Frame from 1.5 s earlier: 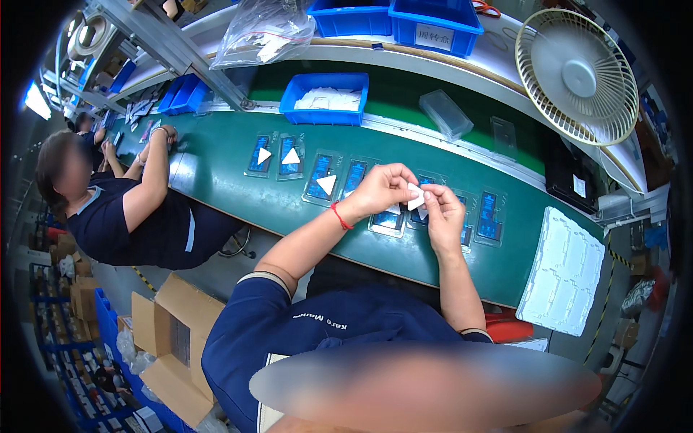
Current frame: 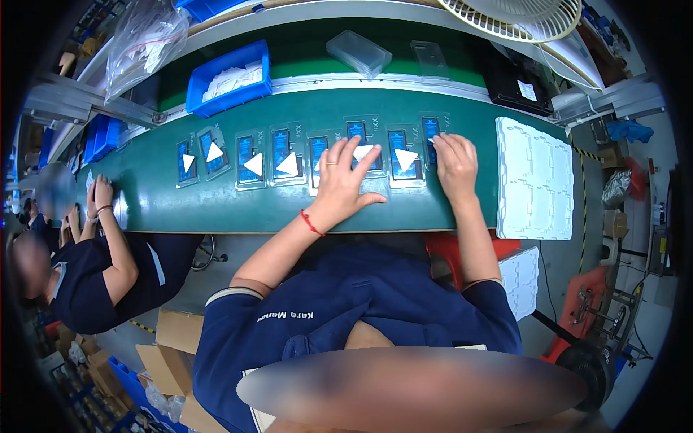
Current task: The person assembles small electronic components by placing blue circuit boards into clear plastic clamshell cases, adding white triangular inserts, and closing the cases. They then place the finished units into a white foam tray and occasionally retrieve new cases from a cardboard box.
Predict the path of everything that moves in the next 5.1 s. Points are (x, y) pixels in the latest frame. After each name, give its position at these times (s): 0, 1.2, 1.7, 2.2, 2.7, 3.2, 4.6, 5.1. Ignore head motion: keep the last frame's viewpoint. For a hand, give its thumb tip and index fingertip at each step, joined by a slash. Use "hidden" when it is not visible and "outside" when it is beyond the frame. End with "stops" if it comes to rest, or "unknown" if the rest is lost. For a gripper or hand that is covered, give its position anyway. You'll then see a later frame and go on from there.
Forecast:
empty white foam tray: (535, 180) (535, 180) (535, 180) (543, 186) (578, 276) (518, 293) (495, 292) (495, 292)
clear case with blue board: (250, 159) (148, 188) (115, 197) stops
clear case with blue board: (287, 154) (166, 184) (126, 196) stops
clear case with blue board: (321, 160) (183, 184) (137, 196) stops
clear case with blue board: (404, 157) (240, 167) (205, 169) (175, 172) stops
clear case with blue board: (435, 141) (275, 146) (197, 160) stops
white triangular insert: (405, 159) (243, 168) (207, 172) (175, 175) stops
white triangular insert: (432, 140) hidden (197, 164) stops
left hand: (380, 195)/(375, 146) (182, 179)/(162, 178) (193, 184)/(178, 182) (371, 148)/(372, 142) (360, 144)/(361, 140) (364, 148)/(364, 144) (377, 163)/(378, 160) (368, 146)/(366, 147)
right hand: (436, 147)/(437, 137) (257, 192)/(251, 153) (342, 133)/(349, 106) (503, 162)/(512, 159) (558, 287)/(571, 271) (484, 302)/(499, 290) (544, 240)/(551, 238) (359, 69)/(374, 36)

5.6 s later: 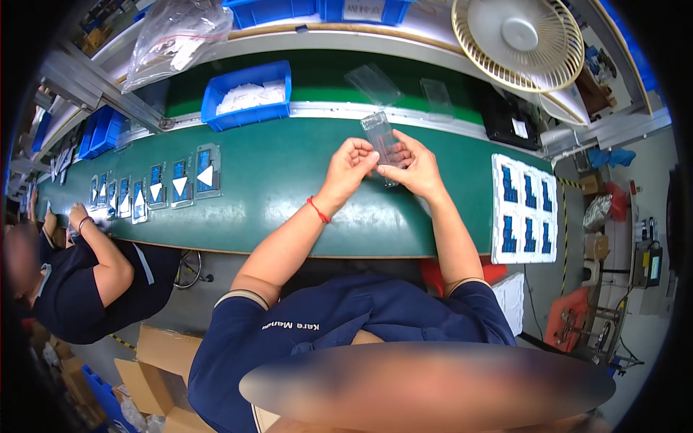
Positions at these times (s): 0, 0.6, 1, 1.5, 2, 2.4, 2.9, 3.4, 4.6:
clear plastic case: (381, 143) (467, 187) (479, 190) stops
clear plastic case: hidden hidden (426, 170) (398, 196) (429, 178) (438, 175) (450, 188) stops
clear plastic case: hidden hidden hidden hidden hidden hidden (390, 175) (362, 193) (362, 193)
clear plastic case: (381, 143) (396, 170) (388, 173) (376, 161) (352, 168) (343, 169) (338, 170) (326, 174) (326, 174)
clear plastic case: (374, 83) (374, 83) (374, 83) (374, 83) (374, 83) (374, 83) (374, 83) (378, 79) (351, 134)
left hand: (374, 152)/(373, 152) (385, 169)/(386, 172) (377, 169)/(379, 173) (364, 156)/(366, 159) (338, 159)/(340, 163) (329, 156)/(331, 160) (322, 160)/(321, 166) (357, 170)/(353, 157) (345, 151)/(347, 147)
right hand: (379, 169)/(394, 133) (429, 191)/(459, 171) (413, 179)/(433, 162) (390, 217)/(421, 178) (425, 198)/(448, 172) (433, 197)/(456, 174) (386, 184)/(416, 154) (381, 95)/(398, 76) (361, 167)/(365, 127)

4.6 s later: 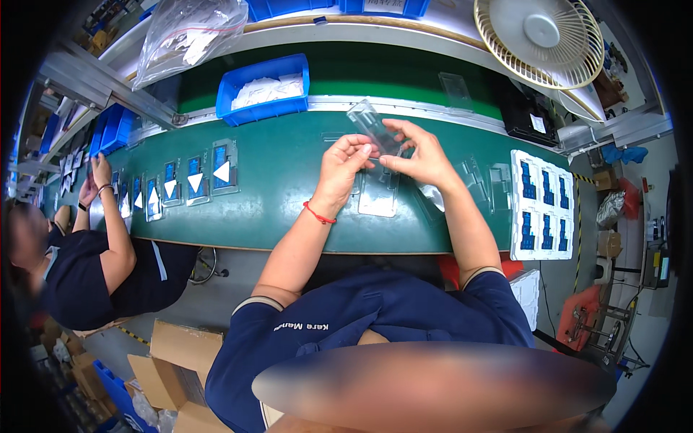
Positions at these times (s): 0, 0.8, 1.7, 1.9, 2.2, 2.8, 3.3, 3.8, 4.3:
clear plastic case: (374, 128) (364, 129) (348, 117) (320, 137) (290, 168) (326, 168) stops
clear plastic case: hidden hidden (391, 114) (420, 88) (432, 110) stops
left hand: (367, 145)/(369, 141) (366, 151)/(368, 147) (341, 139)/(345, 140) (290, 126)/(295, 126) (265, 155)/(270, 157) (315, 171)/(302, 154) (383, 222)/(387, 185) (375, 202)/(376, 182) (371, 201)/(374, 192)
right hand: (383, 162)/(386, 120) (374, 157)/(381, 147) (394, 132)/(395, 133) (416, 111)/(425, 104) (442, 230)/(450, 177) (483, 197)/(505, 182) (554, 217)/(562, 220) (558, 219)/(567, 226) (534, 212)/(546, 223)

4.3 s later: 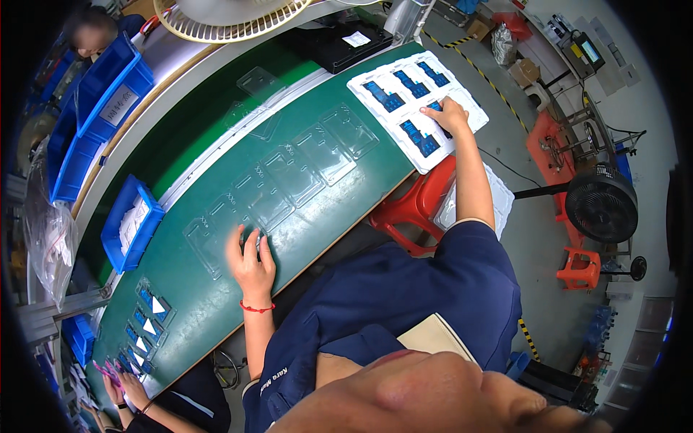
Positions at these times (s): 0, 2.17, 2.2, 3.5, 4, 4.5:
blue circuit board: (410, 83) (401, 78) (401, 79) hidden hidden (253, 266)
blue circuit board: (383, 96) (383, 96) (383, 96) (371, 91) (260, 225) (232, 259)
left hand: (261, 239)/(256, 231) (277, 260)/(274, 257) (277, 260)/(274, 257) (280, 259)/(277, 256) (239, 237)/(269, 178) (226, 261)/(237, 242)
right hand: (420, 112)/(441, 110) (386, 83)/(407, 72) (384, 85)/(406, 74) (357, 92)/(376, 78) (239, 217)/(246, 194) (227, 237)/(233, 230)

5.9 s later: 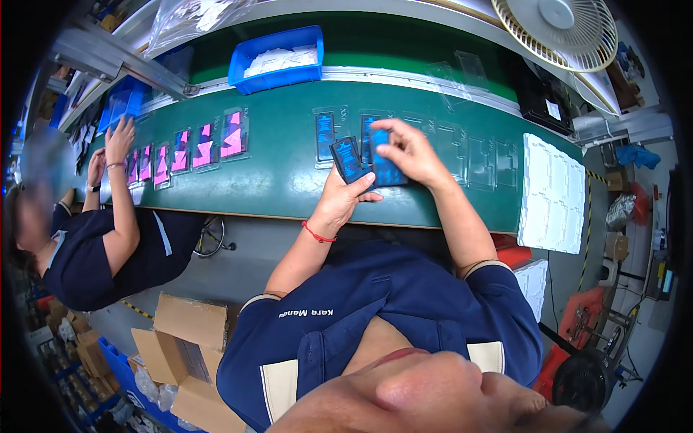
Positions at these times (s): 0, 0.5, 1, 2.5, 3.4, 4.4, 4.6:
blue circuit board: hidden hidden hidden (497, 162) (469, 152) stops
blue circuit board: hidden hidden (373, 160) (440, 155) stops
blue circuit board: hidden (391, 159) (446, 155) (404, 156) stops
blue circuit board: (383, 155) (410, 142) (365, 149) stops
white triangular insert: hidden hidden hidden hidden hidden (283, 73) (306, 111)
left hand: (371, 177)/(364, 150) (389, 176)/(382, 149) (391, 174)/(383, 146) (401, 161)/(398, 131) (298, 72)/(304, 48) (274, 71)/(278, 68) (298, 110)/(301, 102)
right hand: (380, 150)/(374, 126) (395, 151)/(400, 125) (441, 151)/(454, 133) (492, 163)/(503, 151) (460, 156)/(472, 142) (442, 141)/(454, 126) (347, 118)/(344, 104)

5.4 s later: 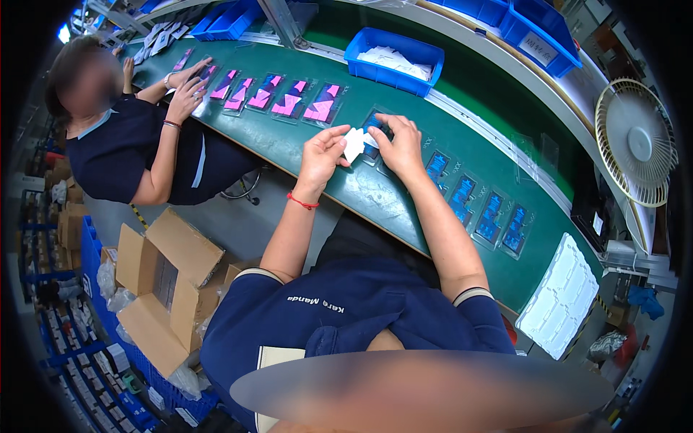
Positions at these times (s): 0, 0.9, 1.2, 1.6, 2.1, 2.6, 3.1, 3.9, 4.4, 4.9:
clear plastic case: (515, 229) (515, 229) (515, 229) (515, 229) (515, 229) (515, 229) (515, 229) (516, 224) (431, 149) (386, 132)
clear plastic case: (491, 218) (491, 218) (491, 218) (491, 218) (491, 218) (491, 218) (491, 218) (480, 216) (376, 144) (327, 117)
clear plastic case: (435, 169) (435, 169) (435, 169) (435, 169) (435, 169) (435, 169) (435, 169) (437, 172) (325, 118) (279, 98)
clear plastic case: (404, 152) (404, 152) (404, 152) (404, 152) (404, 152) (404, 152) (404, 152) (401, 150) (300, 102) hidden
clear plastic case: (372, 135) (372, 135) (372, 135) (372, 135) (372, 135) (372, 135) (372, 135) (372, 135) (284, 91) hidden
blue circuit board: (515, 229) (515, 229) (515, 229) (515, 229) (515, 229) (515, 229) (515, 229) (516, 219) (430, 146) (386, 129)
blue circuit board: (491, 218) (491, 218) (491, 218) (491, 218) (491, 218) (491, 218) (491, 218) (481, 214) (377, 142) (328, 115)
blue circuit board: (435, 169) (435, 169) (435, 169) (435, 169) (435, 169) (435, 169) (435, 169) (439, 167) (327, 115) (281, 97)
blue circuit board: (404, 149) (404, 149) (404, 149) (404, 149) (404, 149) (404, 149) (404, 149) (403, 147) (302, 97) hidden
blue circuit board: (372, 135) (372, 135) (372, 135) (372, 135) (372, 135) (372, 135) (372, 135) (372, 135) (286, 88) hidden
white triangular insert: (370, 140) (368, 138) (368, 138) (368, 138) (368, 138) (368, 138) (368, 138) (368, 138) (281, 96) hidden
white triangular insert: (353, 144) (409, 153) (409, 153) (409, 153) (409, 153) (409, 153) (409, 153) (406, 150) (305, 103) hidden
white triangular insert: hidden (432, 182) (430, 185) (430, 185) (430, 185) hidden hidden (430, 187) (321, 125) (276, 106)
white triangular insert: hidden (398, 165) (425, 182) (456, 202) (456, 203) (462, 198) stops
white triangular insert: hidden hidden hidden hidden (393, 54) (448, 187) (457, 208) (475, 218) (372, 146) (324, 117)
white triangular insert: hidden hidden hidden hidden hidden (460, 180) (465, 209) (500, 232) (428, 177) (351, 129)
left hand: (347, 139)/(348, 126) (395, 154)/(398, 136) (430, 162)/(435, 150) (409, 73)/(407, 63) (402, 48)/(403, 47) (463, 183)/(478, 164) (478, 206)/(488, 183) (440, 208)/(440, 165) (318, 118)/(307, 91) (274, 99)/(265, 81)
right hand: (370, 130)/(378, 117) (436, 171)/(443, 167) (447, 185)/(453, 183) (444, 214)/(457, 205) (448, 210)/(460, 203) (488, 182)/(480, 175) (480, 213)/(488, 201) (469, 253)/(492, 217) (378, 182)/(396, 148) (491, 192)/(519, 178)

